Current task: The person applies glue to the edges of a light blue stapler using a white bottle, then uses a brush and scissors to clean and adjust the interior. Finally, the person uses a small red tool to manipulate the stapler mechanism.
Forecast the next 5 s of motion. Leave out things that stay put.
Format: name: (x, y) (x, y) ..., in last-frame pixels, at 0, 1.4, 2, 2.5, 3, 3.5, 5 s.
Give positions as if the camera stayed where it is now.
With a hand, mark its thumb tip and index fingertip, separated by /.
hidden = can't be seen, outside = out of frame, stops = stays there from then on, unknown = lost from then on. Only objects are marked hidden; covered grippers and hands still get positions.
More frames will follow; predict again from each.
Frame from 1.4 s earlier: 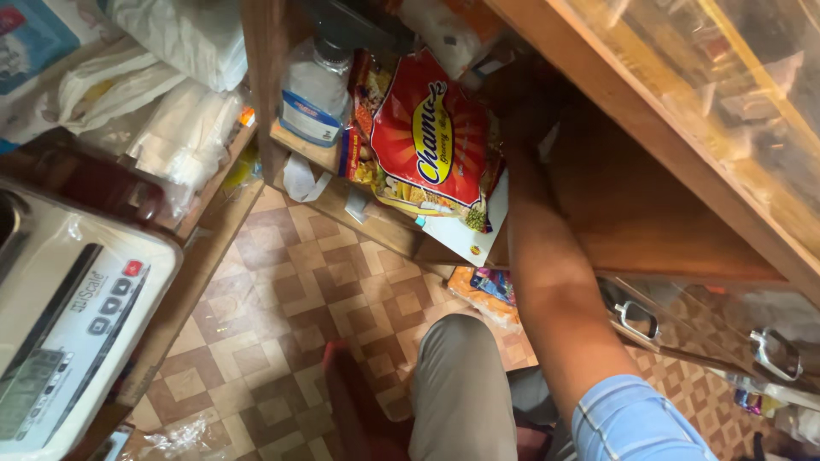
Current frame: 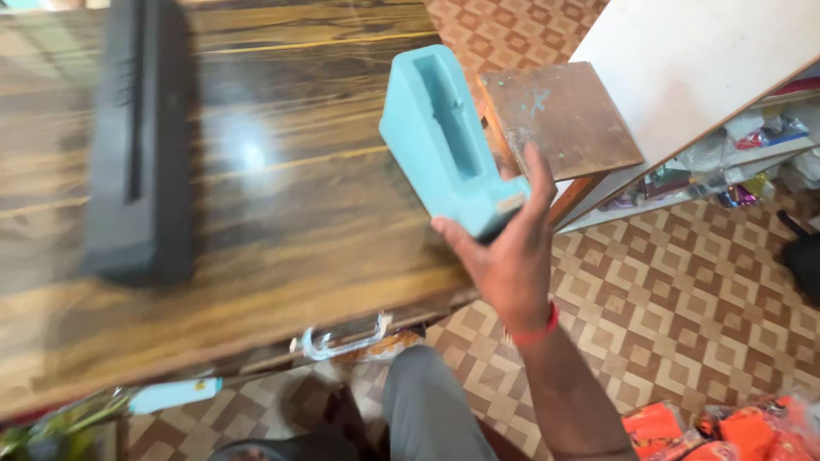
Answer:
light blue tape dispenser: (448, 143) outside outside outside outside outside outside
left hand: (267, 370)/(255, 361) outside outside outside outside outside outside
right hand: (439, 228)/(535, 156) outside outside outside outside outside outside

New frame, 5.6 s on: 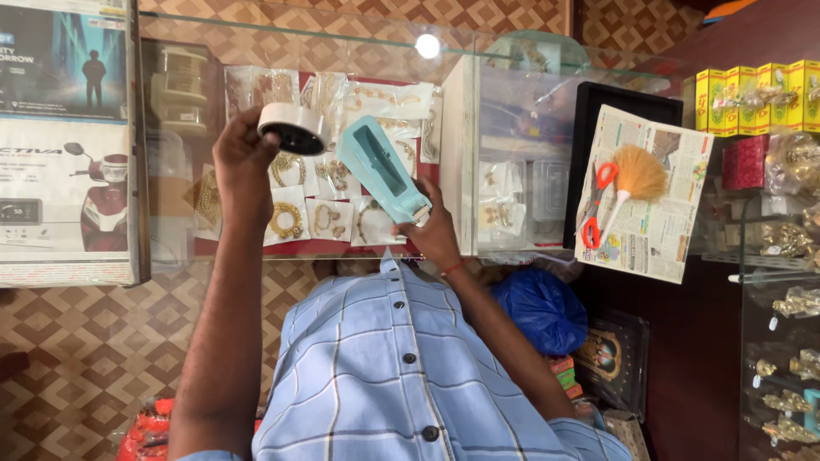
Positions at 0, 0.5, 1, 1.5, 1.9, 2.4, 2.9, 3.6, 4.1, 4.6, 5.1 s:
light blue tape dispenser: (383, 173) (393, 207) (392, 234) (403, 225) (403, 235) (434, 234) (414, 223) (372, 222) (349, 213) (368, 229) (349, 215)
white tape roll with black hub: (291, 129) (259, 187) (276, 179) (280, 169) (274, 163) stops
orange duster brush with white handle: (634, 181) (634, 181) (634, 181) (634, 181) (634, 181) (635, 178) (656, 120) (395, 251) (384, 248) (402, 255) (455, 286)
left hand: (278, 140)/(270, 113) (245, 195)/(241, 180) (261, 187)/(258, 171) (272, 174)/(253, 152) (357, 271)/(366, 168) (394, 259)/(391, 188) (387, 250)/(371, 179) (370, 249)/(360, 187) (361, 243)/(352, 183) (367, 261)/(364, 193) (341, 237)/(328, 175)
right hand: (390, 228)/(422, 176) (419, 267)/(451, 222) (432, 313)/(480, 259) (428, 289)/(468, 247) (431, 293)/(463, 249) (620, 199)/(632, 193) (651, 201)/(662, 181) (441, 268)/(436, 251) (418, 261)/(420, 243) (425, 263)/(447, 261) (473, 263)/(474, 254)

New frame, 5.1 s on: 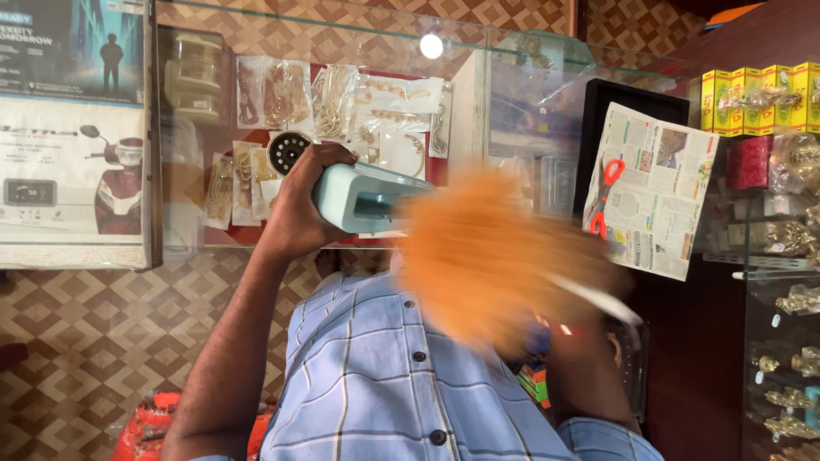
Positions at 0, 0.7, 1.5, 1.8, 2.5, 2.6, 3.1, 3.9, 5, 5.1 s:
light blue tape dispenser: (369, 200) (389, 148) (394, 149) (386, 154) (418, 192) (420, 187) (421, 183) (410, 196) (440, 210) (439, 209)
orange duster brush with white handle: (487, 262) (471, 163) (480, 170) (514, 208) stops
scissors with orange-red handles: (602, 199) (602, 199) (602, 199) (602, 199) (614, 174) (637, 174) (593, 215) (572, 294) (524, 249) (522, 247)
left hand: (358, 224)/(348, 162) (364, 175)/(366, 122) (382, 171)/(374, 122) (374, 184)/(339, 119) (391, 216)/(361, 149) (394, 215)/(364, 146) (398, 209)/(374, 144) (393, 219)/(361, 154) (425, 239)/(418, 166) (424, 239)/(418, 165)
right hand: (495, 247)/(494, 240) (516, 184)/(515, 179) (532, 188)/(518, 188) (544, 191)/(535, 204) (600, 180)/(612, 180) (618, 173)/(628, 176) (572, 219)/(566, 218) (532, 310)/(541, 304) (479, 247)/(480, 236) (483, 246)/(484, 235)

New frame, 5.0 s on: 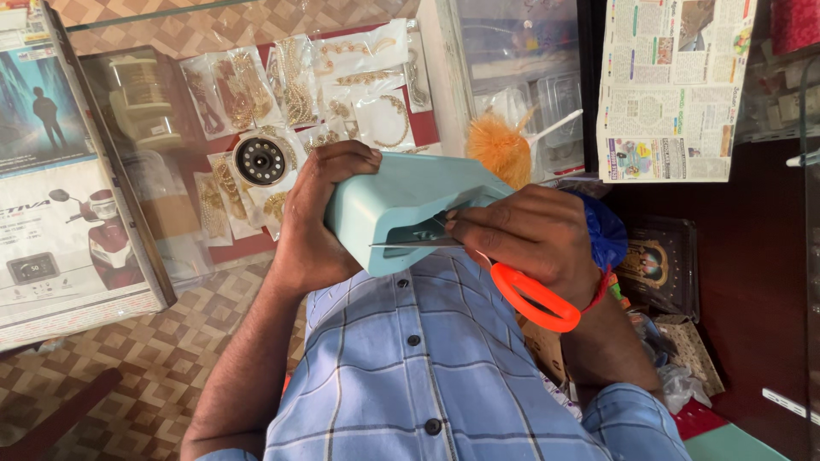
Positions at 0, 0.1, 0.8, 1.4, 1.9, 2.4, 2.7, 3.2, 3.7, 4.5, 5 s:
scissors with orange-red handles: (493, 266) (491, 263) (505, 263) (489, 300) (477, 293) (497, 268) (505, 253) (492, 266) (477, 273) (473, 240) (473, 227)
left hand: (404, 239)/(370, 168) (403, 239)/(370, 166) (394, 232)/(363, 160) (393, 232)/(364, 167) (389, 227)/(354, 163) (386, 221)/(350, 156) (385, 226)/(349, 152) (391, 233)/(365, 160) (393, 241)/(370, 173) (394, 239)/(370, 170) (392, 232)/(371, 161)
right hand: (460, 243)/(457, 232) (465, 240)/(461, 230) (483, 281)/(474, 263) (487, 339)/(479, 276) (456, 305)/(467, 269) (489, 279)/(526, 249) (501, 282)/(544, 244) (504, 289)/(509, 284) (484, 296)/(478, 285) (479, 270)/(480, 249) (480, 267)/(480, 243)

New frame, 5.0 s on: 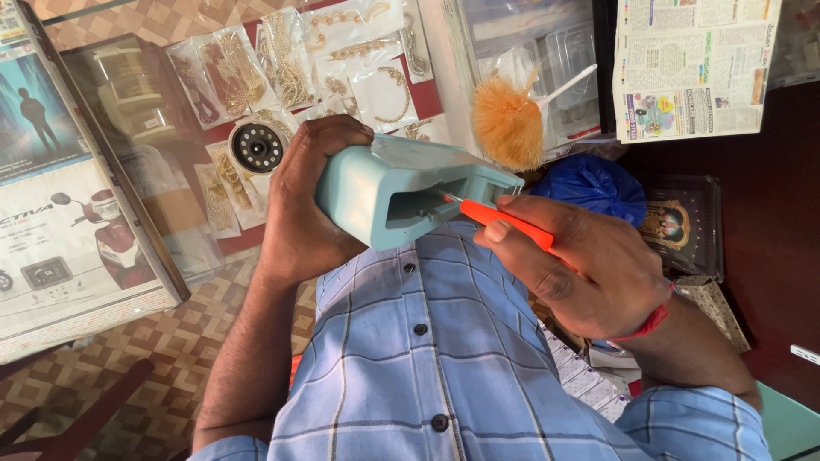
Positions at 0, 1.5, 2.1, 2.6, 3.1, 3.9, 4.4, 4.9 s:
light blue tape dispenser: (413, 190) (324, 143) (328, 175) (355, 186) (337, 187) (314, 251) (331, 218) (353, 148)
scissors with orange-red handles: (480, 211) (658, 24) (649, 145) (490, 228) (545, 224) (770, 118) (743, 180) (642, 81)
left hand: (396, 215)/(366, 141) (316, 170)/(257, 119) (319, 204)/(249, 152) (348, 207)/(281, 154) (339, 213)/(267, 164) (277, 349)/(235, 309) (315, 249)/(231, 202) (349, 187)/(290, 134)
right hand: (492, 249)/(490, 224) (665, 36)/(732, 23) (683, 153)/(710, 138) (496, 237)/(535, 215) (562, 224)/(616, 210) (710, 215)/(762, 212) (734, 193)/(802, 189) (657, 85)/(658, 82)

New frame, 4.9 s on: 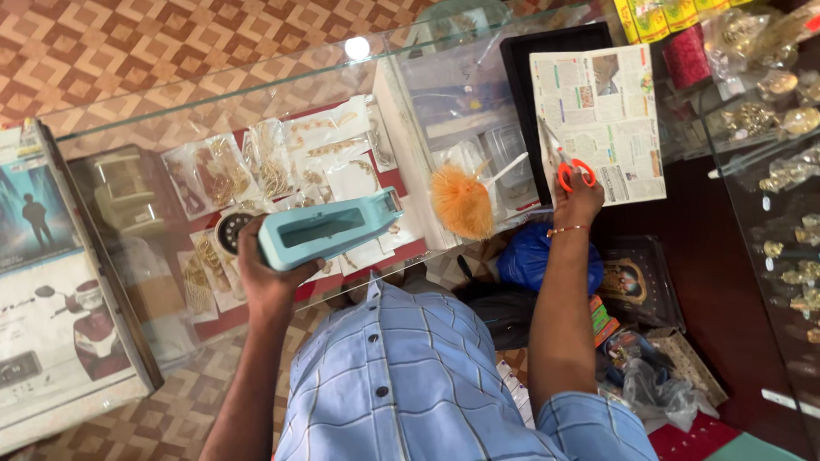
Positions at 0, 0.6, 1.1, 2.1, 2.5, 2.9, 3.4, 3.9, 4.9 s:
light blue tape dispenser: (327, 228) (349, 221) (342, 220) (349, 220) stops
white tape roll with black hub: (236, 232) (236, 232) (236, 232) (236, 232) (232, 234) (292, 233) (319, 210) (335, 215) (344, 215)
scissors with orange-red handles: (566, 163) (548, 159) stops
left hand: (325, 262)/(272, 219) (346, 251)/(305, 212) (335, 247)/(294, 207) (277, 255)/(201, 218) (259, 247)/(203, 211) (295, 251)/(285, 220) (312, 230)/(318, 196) (322, 229)/(328, 203) (342, 243)/(340, 202)
right hand: (578, 165)/(578, 163) (558, 150)/(599, 135) (512, 414)/(511, 394) (437, 390)/(423, 365) (360, 257)/(350, 234) (337, 215)/(339, 232) (355, 195)/(355, 200) (362, 206)/(373, 212) (374, 208)/(384, 208)

